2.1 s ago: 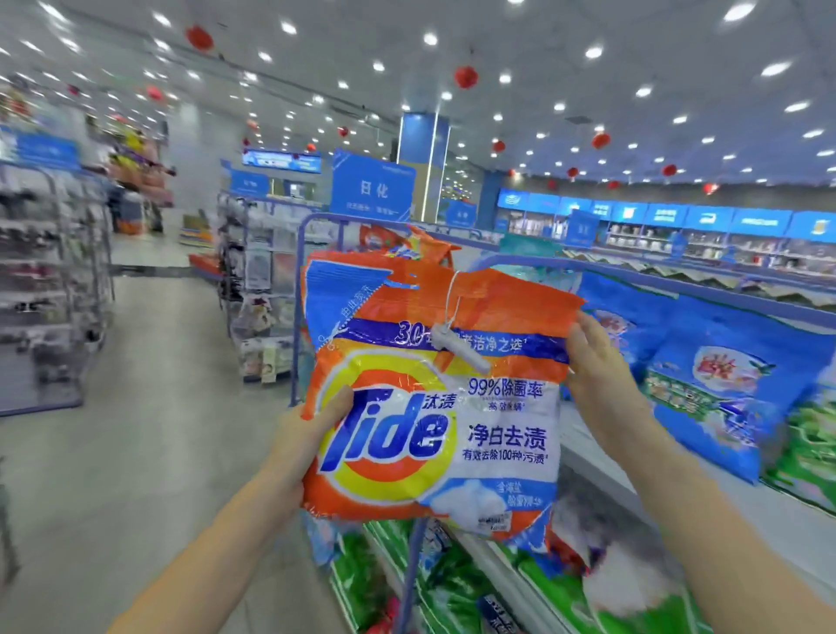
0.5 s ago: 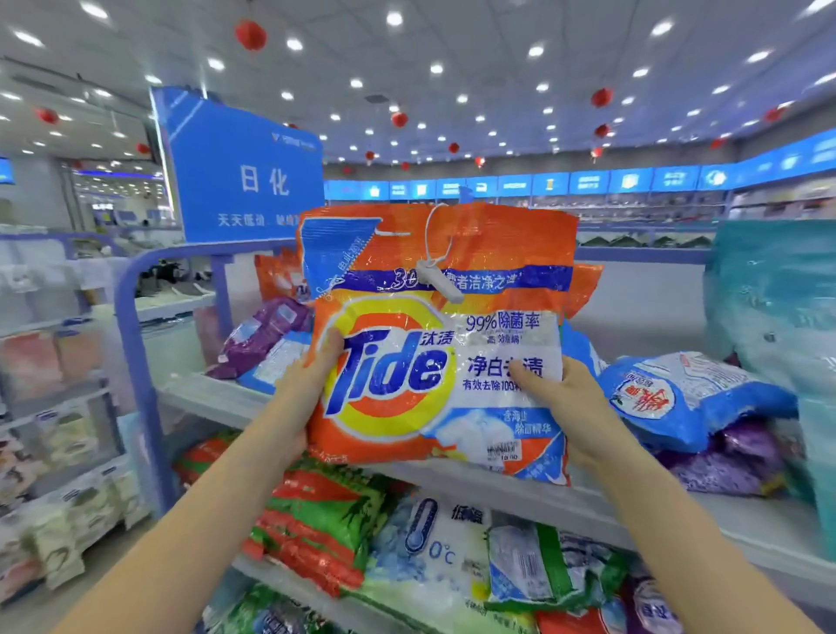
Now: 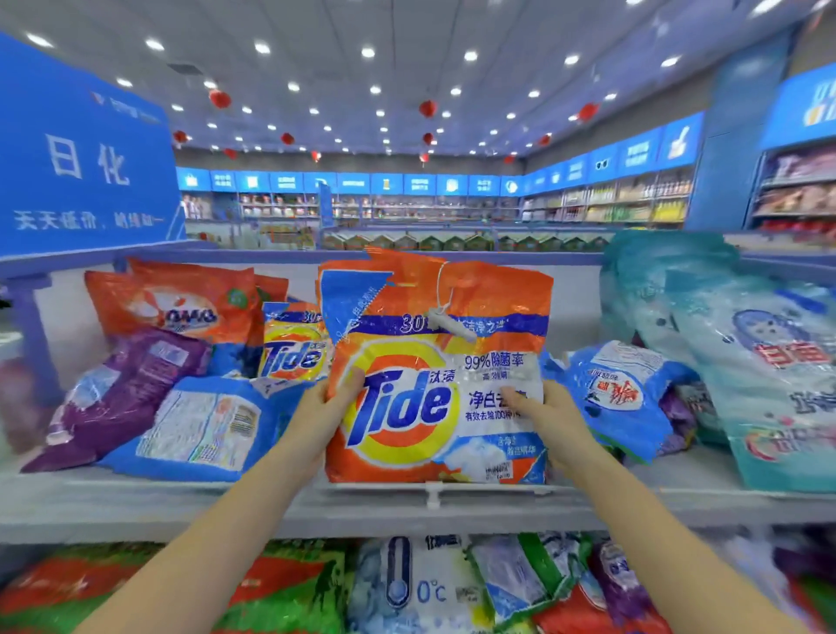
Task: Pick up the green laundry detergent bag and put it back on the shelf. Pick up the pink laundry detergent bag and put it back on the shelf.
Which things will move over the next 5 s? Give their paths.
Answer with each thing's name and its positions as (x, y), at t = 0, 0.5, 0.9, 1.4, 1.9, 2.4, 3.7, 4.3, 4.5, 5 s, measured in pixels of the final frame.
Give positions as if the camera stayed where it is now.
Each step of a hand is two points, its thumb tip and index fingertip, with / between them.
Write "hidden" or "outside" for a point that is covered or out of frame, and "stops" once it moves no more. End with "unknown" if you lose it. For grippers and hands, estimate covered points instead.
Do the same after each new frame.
blue Diao detergent bag: (620, 392) (620, 392) (620, 392) (620, 392) (603, 375) (615, 298) outside outside outside outside
left hand: (364, 367)/(367, 375) (360, 355)/(379, 368) (363, 358)/(369, 374) (362, 359)/(330, 349) (477, 407)/(464, 385) (592, 416)/(556, 363) outside outside outside outside
right hand: (500, 387)/(496, 380) (490, 378)/(483, 374) (491, 365)/(493, 353) (612, 419)/(614, 398) (638, 363)/(652, 385) (689, 217)/(698, 248) outside outside outside outside

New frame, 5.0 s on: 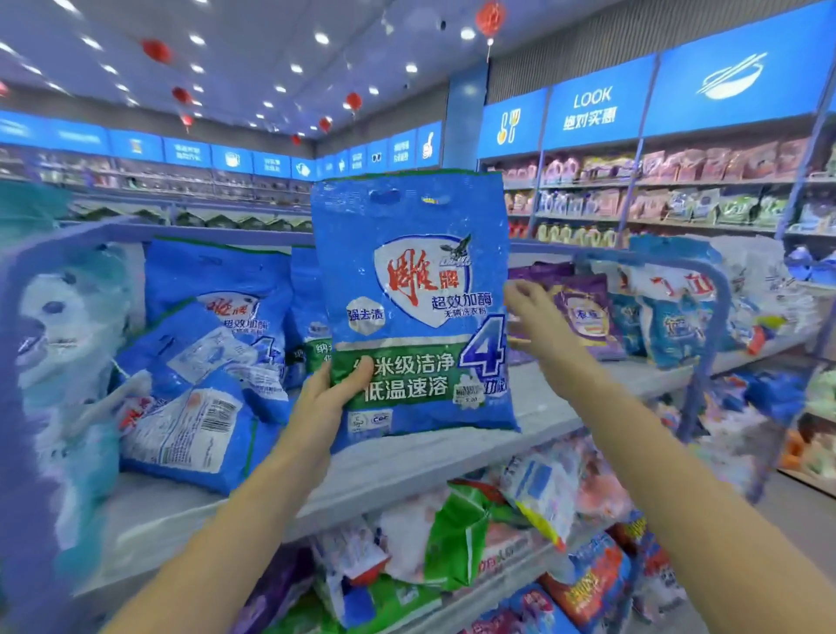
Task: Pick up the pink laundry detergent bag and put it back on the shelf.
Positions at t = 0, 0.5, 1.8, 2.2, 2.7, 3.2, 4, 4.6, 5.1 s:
blue Diao detergent bag: (415, 303) (378, 297) (376, 328) stops
blue Diao detergent bag: (196, 399) (196, 399) (196, 399) (196, 399) (217, 371) (349, 321) (354, 341) (347, 348) (342, 345)
left hand: (371, 364)/(372, 354) (345, 332)/(349, 335) (206, 371)/(208, 340) (158, 404)/(168, 377) (152, 413)/(165, 388) (278, 348)/(293, 366) (341, 361)/(259, 314) (318, 453)/(311, 402) (292, 353)/(288, 365)
right hand: (501, 283)/(497, 289) (411, 311)/(409, 320) (313, 387)/(302, 349) (162, 486)/(175, 400) (225, 389)/(254, 384) (390, 310)/(371, 315) (390, 313)/(391, 301) (387, 289)/(384, 291) (398, 270)/(383, 276)

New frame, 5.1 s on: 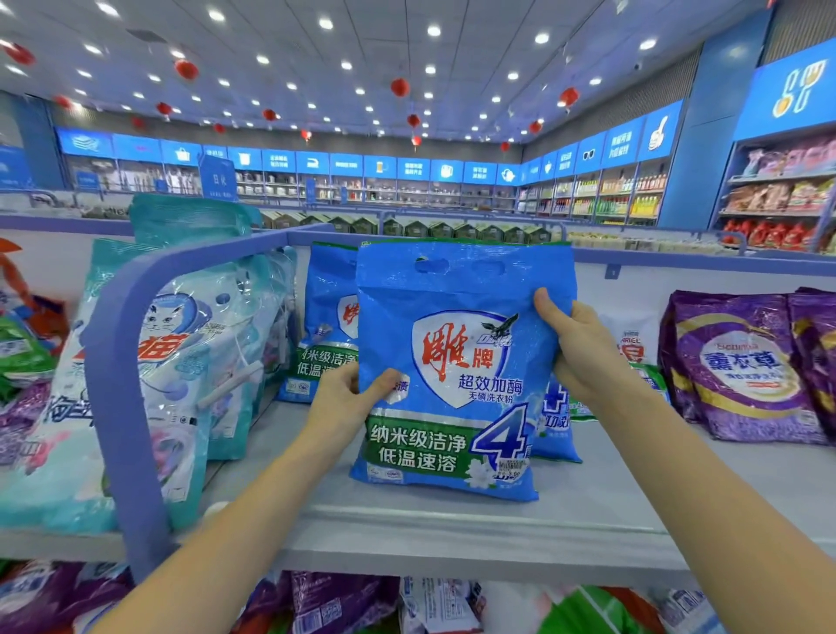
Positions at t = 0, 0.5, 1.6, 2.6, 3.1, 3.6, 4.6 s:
blue Diao detergent bag: (455, 369) (435, 368) (357, 339) (348, 340) stops
green and white Ariel detergent bag: (20, 353) (20, 353) (20, 353) (20, 353) (20, 353) (20, 353) outside
left hand: (396, 369)/(393, 379) (362, 347)/(368, 380) (282, 316)/(297, 335) (313, 392)/(302, 364) outside outside outside
right hand: (533, 289)/(517, 294) (469, 388)/(477, 383) (402, 329)/(413, 321) (430, 318)/(427, 307) (282, 439)/(285, 437) outside outside

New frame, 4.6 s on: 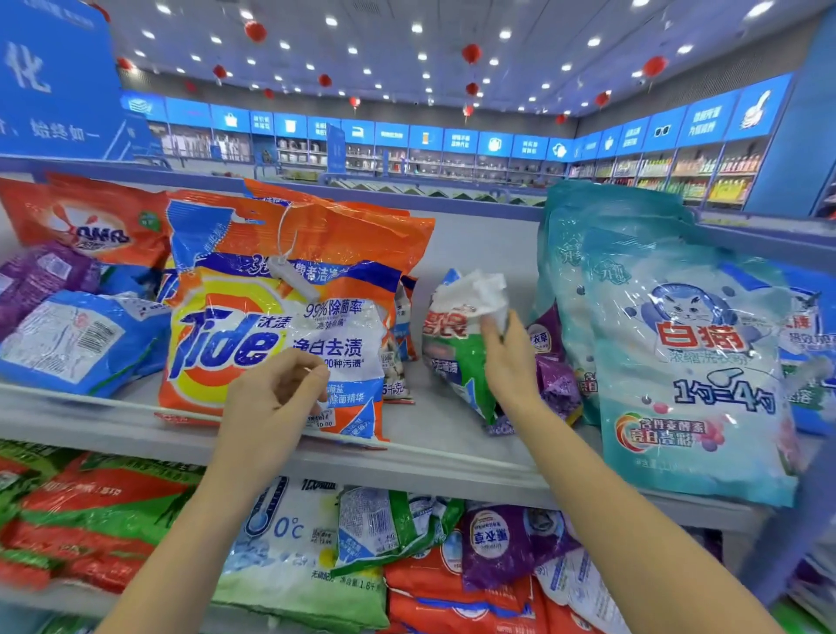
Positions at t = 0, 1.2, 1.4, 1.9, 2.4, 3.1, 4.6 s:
green and white Ariel detergent bag: (464, 340) (517, 391) (549, 389) (768, 468) outside outside outside
left hand: (324, 367)/(333, 373) (507, 412)/(477, 343) (530, 418)/(505, 360) (712, 464)/(692, 443) outside outside outside
right hand: (484, 312)/(480, 314) (605, 361)/(607, 377) (682, 338)/(676, 379) outside outside outside outside

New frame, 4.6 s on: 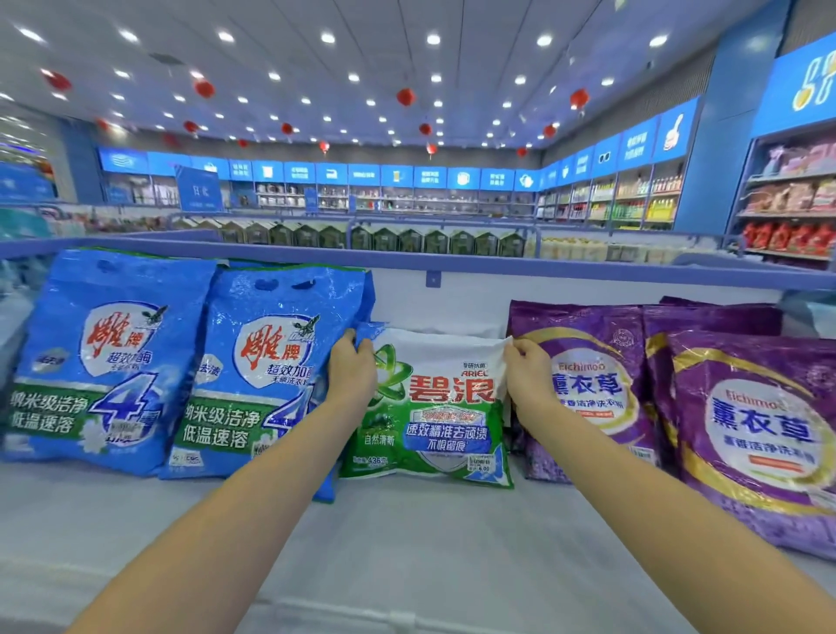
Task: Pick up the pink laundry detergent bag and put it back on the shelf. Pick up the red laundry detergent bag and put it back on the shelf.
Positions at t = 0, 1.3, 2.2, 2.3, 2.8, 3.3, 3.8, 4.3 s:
green and white Ariel detergent bag: (431, 405) (371, 411) stops
right hand: (508, 345)/(496, 353) (296, 485)/(243, 544) outside outside outside outside outside outside

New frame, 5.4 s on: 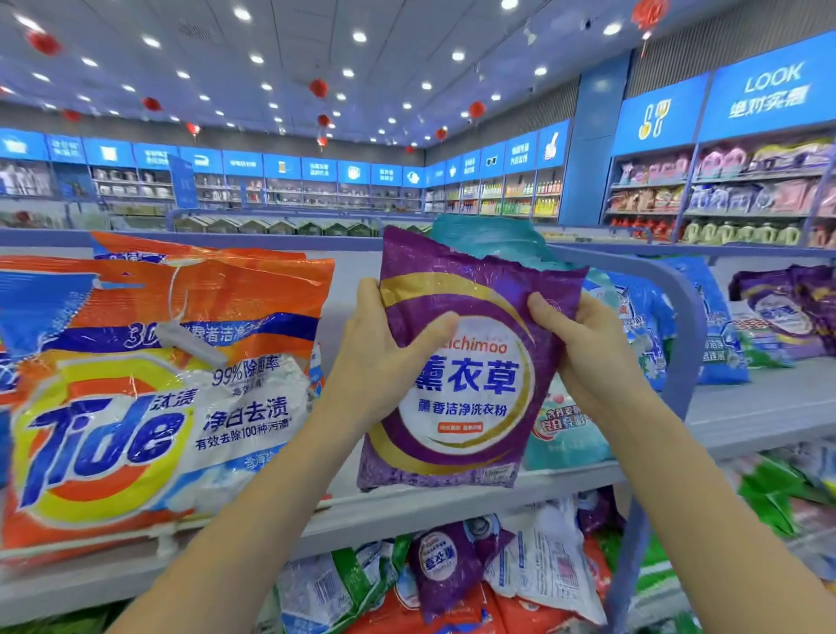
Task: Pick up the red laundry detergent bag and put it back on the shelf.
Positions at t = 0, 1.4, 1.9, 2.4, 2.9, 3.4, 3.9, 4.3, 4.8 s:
purple lavender detergent bag: (464, 366) outside outside outside (822, 311) (796, 323) (828, 325) (828, 325) hidden
left hand: (456, 312)/(415, 294) outside outside outside (817, 327)/(795, 332) (799, 354)/(791, 341) (809, 330)/(778, 315) outside outside
right hand: (529, 301)/(521, 293) outside outside outside outside (815, 338)/(802, 325) outside outside outside

